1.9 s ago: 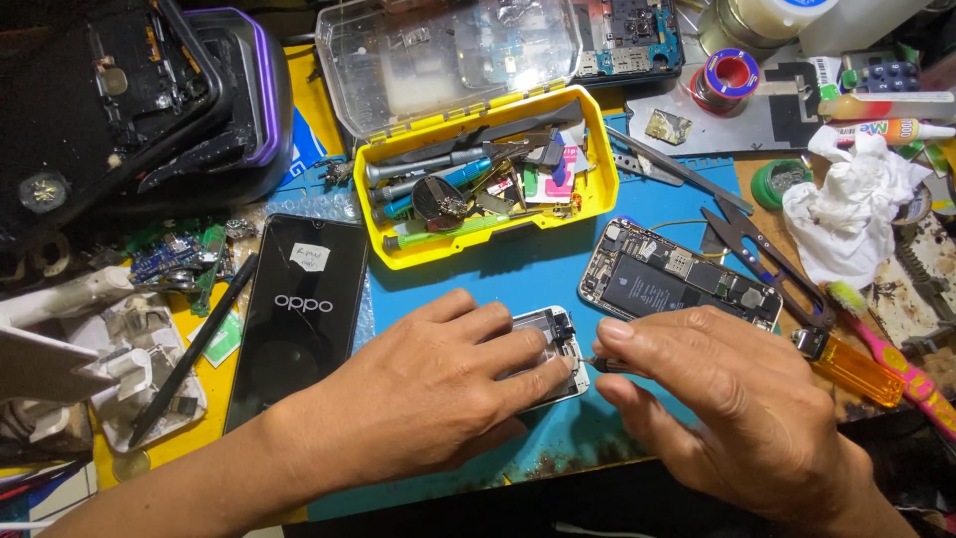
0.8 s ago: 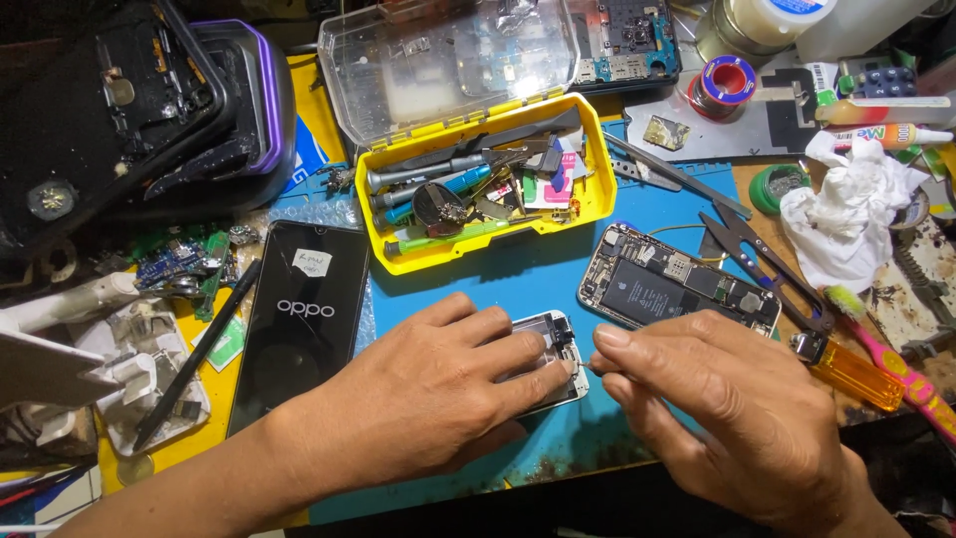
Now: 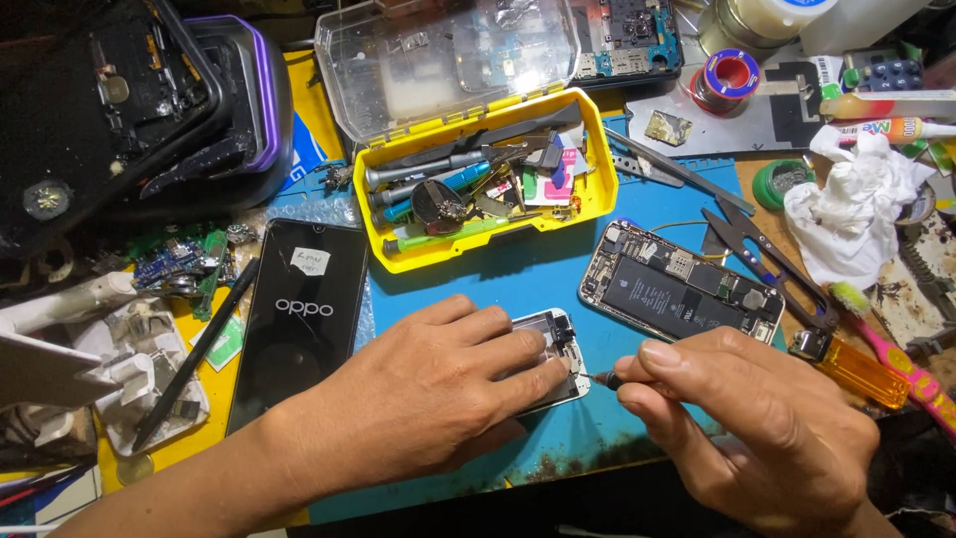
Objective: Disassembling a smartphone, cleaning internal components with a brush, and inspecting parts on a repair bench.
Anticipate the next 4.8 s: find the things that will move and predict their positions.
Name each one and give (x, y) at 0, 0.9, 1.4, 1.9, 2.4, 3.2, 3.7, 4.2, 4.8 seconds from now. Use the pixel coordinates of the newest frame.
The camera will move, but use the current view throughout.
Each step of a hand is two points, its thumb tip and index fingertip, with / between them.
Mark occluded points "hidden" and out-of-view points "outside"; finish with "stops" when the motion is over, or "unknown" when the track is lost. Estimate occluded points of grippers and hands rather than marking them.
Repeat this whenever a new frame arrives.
opened gold iPhone body: (681, 288) (681, 288) (681, 288) (681, 288) (697, 303) (715, 302) (431, 164) (450, 187) (444, 216)
white iPhone screen assembly: (515, 372) (511, 375) (504, 370) (500, 377) (477, 368) (482, 395) stops
small dark precision screwdriver: (624, 381) (606, 384) (739, 289) (828, 225) hidden hidden (846, 252) stops
left hand: (524, 420)/(563, 367) (525, 390)/(513, 350) (535, 412)/(475, 342) (529, 380)/(498, 322) (494, 327)/(478, 304) (533, 345)/(519, 308) (421, 196)/(449, 202) (422, 204)/(459, 184) (393, 232)/(456, 212)
right hand: (628, 391)/(659, 349) (603, 394)/(627, 362) (715, 388)/(761, 313) (815, 250)/(815, 184) (711, 340)/(742, 253) (674, 352)/(760, 286) (536, 165)/(531, 60) (573, 167)/(549, 171) (578, 207)/(544, 177)

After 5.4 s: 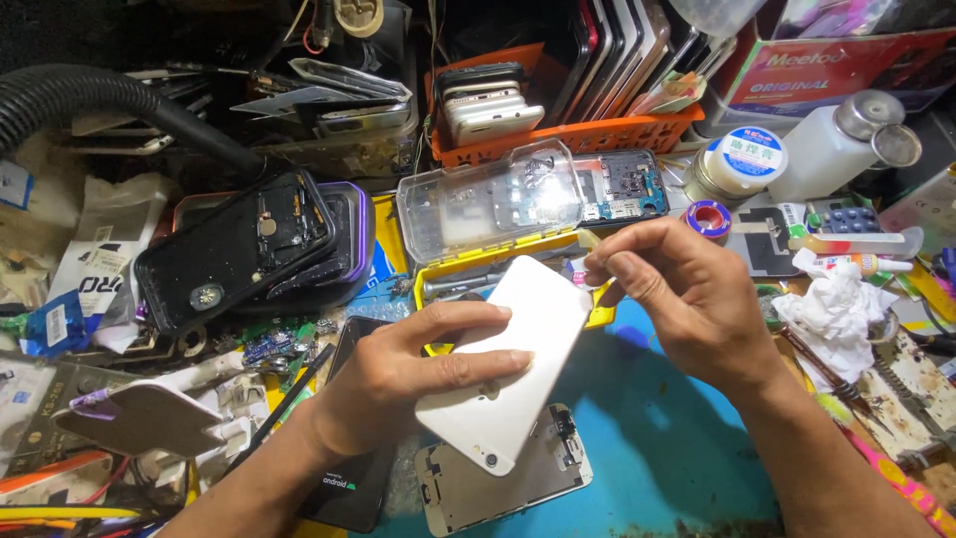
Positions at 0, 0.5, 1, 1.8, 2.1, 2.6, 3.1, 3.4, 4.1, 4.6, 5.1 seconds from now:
opened gold iPhone body: (508, 363) (510, 355) (484, 326) (493, 325) (490, 330) (488, 331) (480, 324) (480, 323) (479, 322) (470, 314) (468, 312)
left hand: (490, 393)/(515, 361) (490, 391)/(511, 356) (483, 361)/(486, 335) (474, 323)/(477, 341) (481, 332)/(489, 368) (479, 330)/(487, 356) (481, 331)/(487, 355) (479, 333)/(489, 357) (478, 340)/(490, 351) (475, 332)/(480, 352) (473, 330)/(483, 349)
right hand: (615, 261)/(603, 258) (619, 301)/(618, 270) (562, 344)/(544, 311) (556, 338)/(532, 307) (550, 339)/(521, 315) (551, 338)/(525, 310) (539, 345)/(528, 328) (547, 341)/(533, 329) (558, 338)/(542, 342) (546, 341)/(523, 309) (543, 346)/(522, 308)

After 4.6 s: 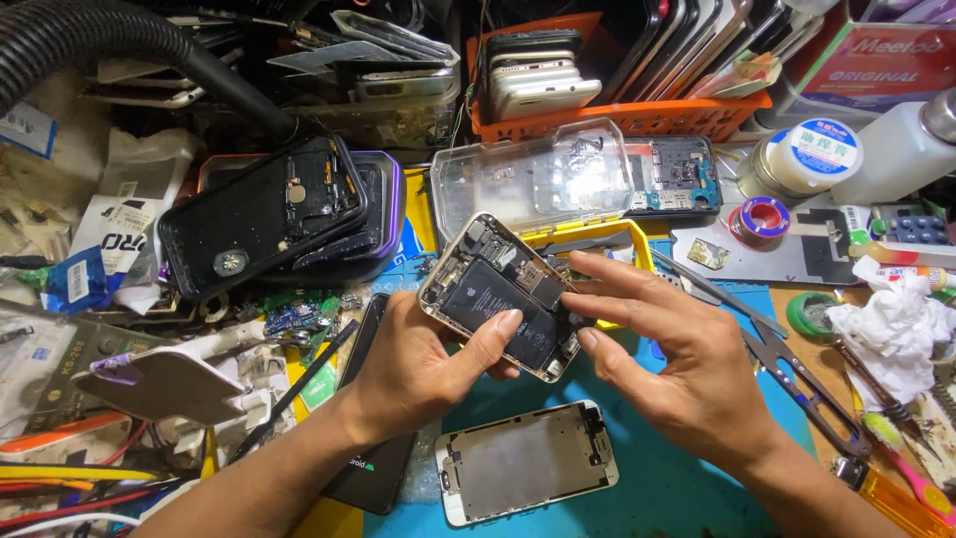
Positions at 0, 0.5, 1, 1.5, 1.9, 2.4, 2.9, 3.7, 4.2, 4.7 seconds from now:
right hand: (589, 335)/(566, 300) (584, 340)/(564, 298) (591, 330)/(574, 314) (647, 337)/(640, 282) (663, 338)/(642, 284) (651, 348)/(632, 289) (650, 343)/(624, 282) (576, 326)/(573, 283) (578, 330)/(578, 316) (580, 328)/(582, 312)

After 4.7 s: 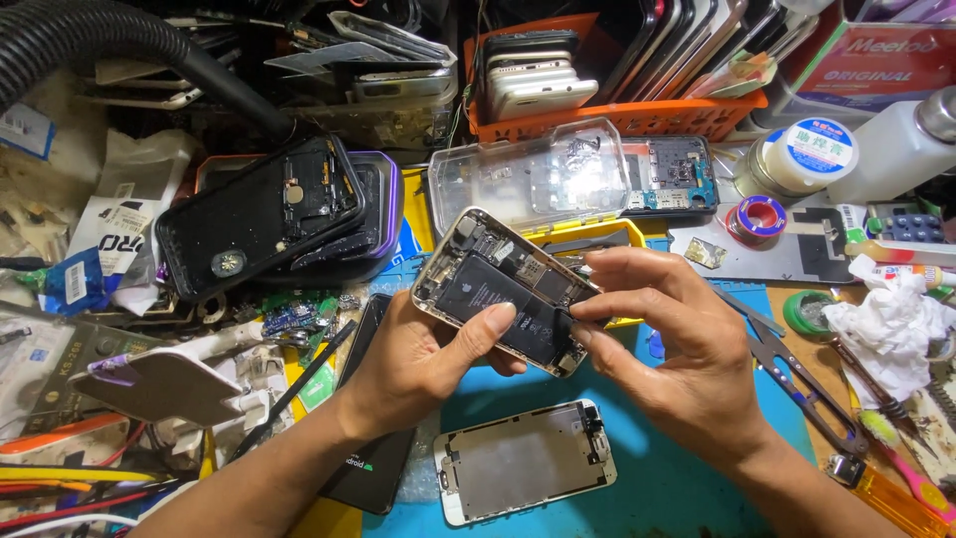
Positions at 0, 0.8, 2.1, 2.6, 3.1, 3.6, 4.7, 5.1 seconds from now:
opened gold iPhone body: (505, 293) (500, 290) (515, 300) (507, 292) (468, 263) (456, 260) (465, 255) (455, 250)
pink and yellow toothbrush: (910, 472) (910, 472) (910, 472) (910, 472) (910, 472) (924, 488) (574, 363) (617, 315)
left hand: (512, 314)/(522, 333) (491, 289)/(485, 322) (540, 347)/(545, 347) (534, 334)/(556, 307) (499, 297)/(513, 300) (484, 299)/(491, 280) (508, 289)/(477, 344) (499, 285)/(494, 301)
right hand: (577, 327)/(579, 310) (584, 333)/(558, 309) (563, 347)/(555, 340) (568, 333)/(560, 316) outside outside (570, 374)/(550, 363) (604, 337)/(595, 309)

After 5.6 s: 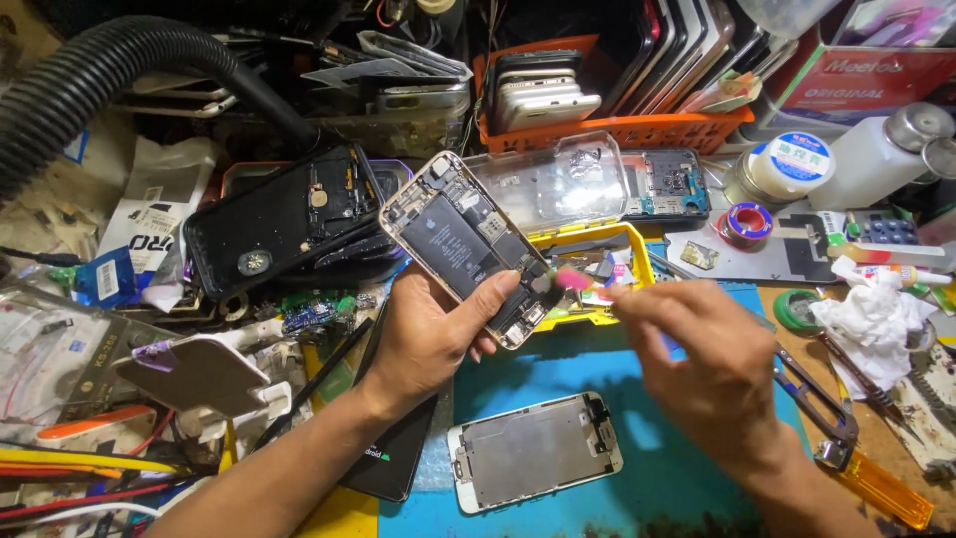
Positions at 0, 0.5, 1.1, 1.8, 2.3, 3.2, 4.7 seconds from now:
opened gold iPhone body: (472, 250) (481, 259) (494, 267) (493, 261) (480, 244) (482, 252) (513, 293)
pink and yellow toothbrush: (633, 303) (650, 311) (614, 325) (660, 283) (575, 351) (654, 270) (637, 287)
left hand: (510, 282)/(507, 291) (520, 290)/(500, 346) (529, 303)/(513, 343) (526, 293)/(510, 317) (517, 284)/(505, 317) (506, 274)/(502, 305) (525, 300)/(528, 319)
right hand: (623, 311)/(616, 292) (628, 316)/(632, 295) (605, 336)/(598, 310) (646, 298)/(652, 267) (567, 350)/(563, 345) (632, 271)/(641, 252) (616, 291)/(618, 271)

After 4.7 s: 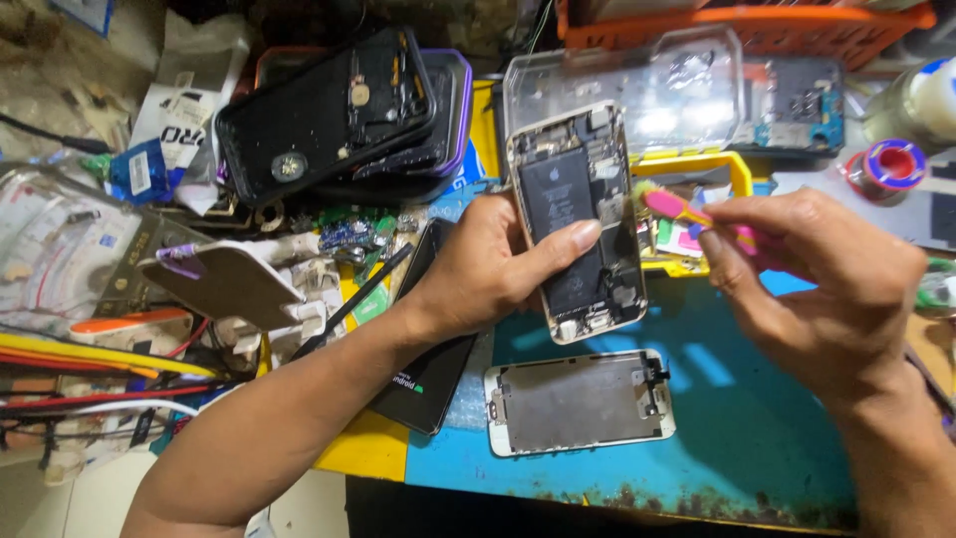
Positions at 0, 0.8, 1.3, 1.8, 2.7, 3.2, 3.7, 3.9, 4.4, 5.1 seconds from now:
opened gold iPhone body: (577, 224) (596, 295) (590, 277) (589, 264) (513, 273) (513, 277) (524, 287) (528, 298) (522, 258) (571, 205)
pink and yellow toothbrush: (726, 232) (720, 234) (764, 212) (803, 195) (756, 241) (751, 248) (730, 255) (794, 191) (760, 303) (903, 331)
left hand: (591, 234)/(590, 256) (613, 283)/(590, 304) (604, 262)/(586, 284) (600, 249)/(594, 274) (549, 200)/(611, 274) (543, 185)/(620, 297) (551, 219)/(628, 300) (551, 217)/(624, 320) (536, 174)/(615, 237) (528, 151)/(542, 176)
right hand: (703, 233)/(711, 209) (685, 247)/(687, 227) (720, 218)/(727, 191) (754, 208)/(760, 179) (694, 255)/(716, 223) (681, 264)/(700, 234) (668, 276)/(684, 239) (729, 215)/(746, 180) (723, 327)/(713, 313) (609, 265)/(588, 193)

